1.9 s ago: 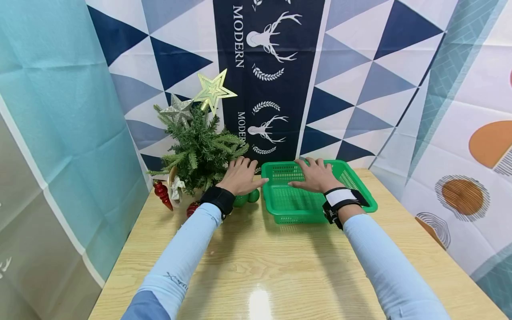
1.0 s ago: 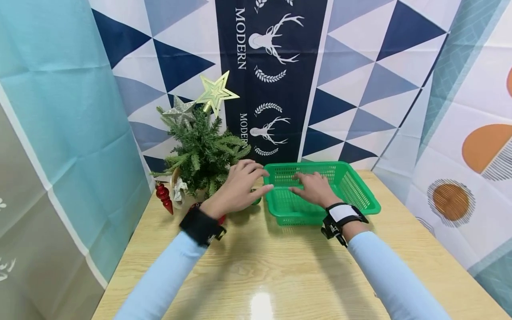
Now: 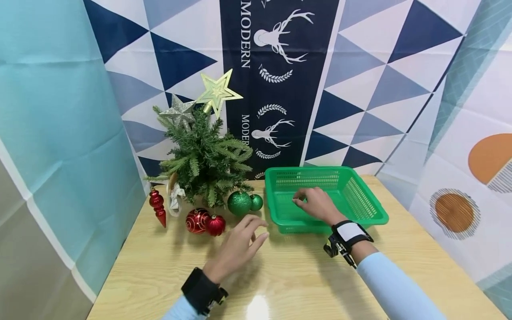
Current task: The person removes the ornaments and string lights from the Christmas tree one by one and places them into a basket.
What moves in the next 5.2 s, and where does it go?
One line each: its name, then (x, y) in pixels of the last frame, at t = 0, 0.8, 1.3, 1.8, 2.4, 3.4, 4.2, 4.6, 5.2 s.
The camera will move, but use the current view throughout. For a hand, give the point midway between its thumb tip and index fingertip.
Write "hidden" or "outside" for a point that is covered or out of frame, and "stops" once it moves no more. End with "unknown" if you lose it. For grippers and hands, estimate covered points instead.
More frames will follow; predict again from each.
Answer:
small red ribbed ball ornament: (215, 226) (215, 226) (215, 226) (216, 225) (217, 224) (211, 216) (230, 223) (248, 217) (261, 207)
left hand: (274, 232) (266, 217) (262, 197) (238, 204) (221, 208) (215, 198) (238, 198) (256, 196) (270, 186)
right hand: (303, 201) (393, 204) (389, 207) stops

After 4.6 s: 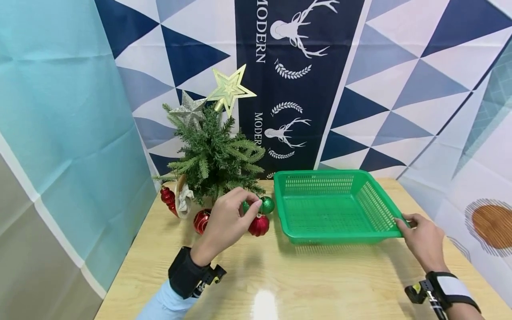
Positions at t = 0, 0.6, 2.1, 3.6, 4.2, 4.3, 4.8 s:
small red ribbed ball ornament: (258, 225) (272, 214) (283, 207) (282, 207) (284, 206) (286, 205) (288, 207)
left hand: (267, 204) (283, 193) (292, 187) (295, 185) (297, 184) stops

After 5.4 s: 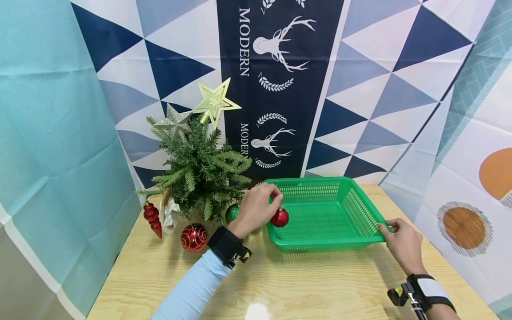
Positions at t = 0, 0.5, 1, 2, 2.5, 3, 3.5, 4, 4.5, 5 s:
small red ribbed ball ornament: (279, 217) (287, 219) (288, 222) (293, 232) (287, 218) (281, 204) stops
white and brown Santa ornament: (169, 209) (169, 209) (169, 209) (169, 209) (169, 209) (169, 209) (169, 209) (170, 210) (164, 213) (157, 205)
left hand: (289, 197) (298, 199) (299, 203) (304, 214) (301, 217) (261, 224) (173, 214) (171, 186) (165, 184) (156, 175)

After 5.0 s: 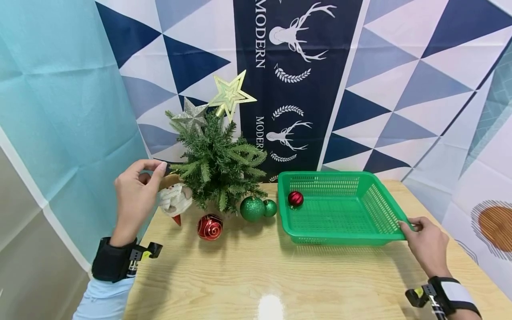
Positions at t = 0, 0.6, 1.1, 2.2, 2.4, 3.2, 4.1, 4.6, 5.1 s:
white and brown Santa ornament: (174, 196) (193, 205) (201, 210) (238, 224) (254, 226) (268, 221) (267, 214) (270, 213) (280, 214)
left hand: (173, 167) (188, 172) (205, 178) (249, 196) (259, 196) (275, 194) (280, 188) (285, 187) (291, 186)

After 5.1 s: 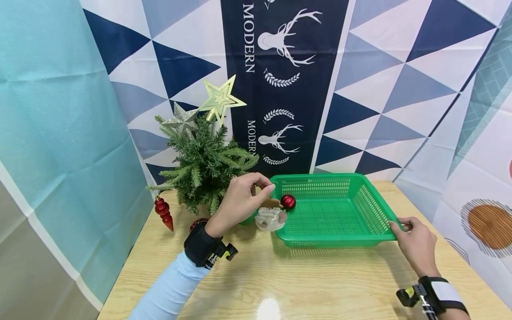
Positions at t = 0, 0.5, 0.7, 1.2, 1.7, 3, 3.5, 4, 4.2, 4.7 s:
white and brown Santa ornament: (270, 216) (277, 216) (274, 215) (282, 217) (283, 217) (295, 218) (302, 222) (303, 225) (308, 226) (294, 227)
left hand: (280, 188) (285, 187) (287, 188) (294, 189) (298, 191) (310, 192) (317, 197) (320, 202) (322, 202) (292, 201)

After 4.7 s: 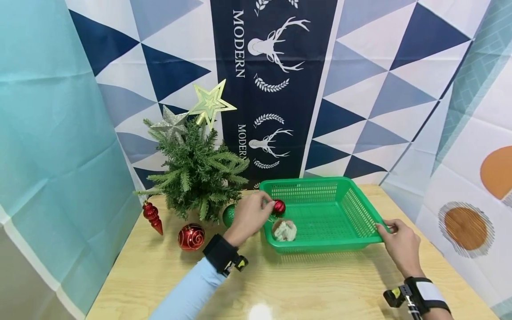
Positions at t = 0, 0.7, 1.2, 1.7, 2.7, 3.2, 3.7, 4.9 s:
large green glitter ball ornament: (230, 215) hidden hidden hidden (246, 211) (253, 217) (254, 218) (270, 219)
left hand: (282, 204) (246, 198) (246, 197) (248, 193) (252, 185) (259, 190) (263, 190) (280, 191)

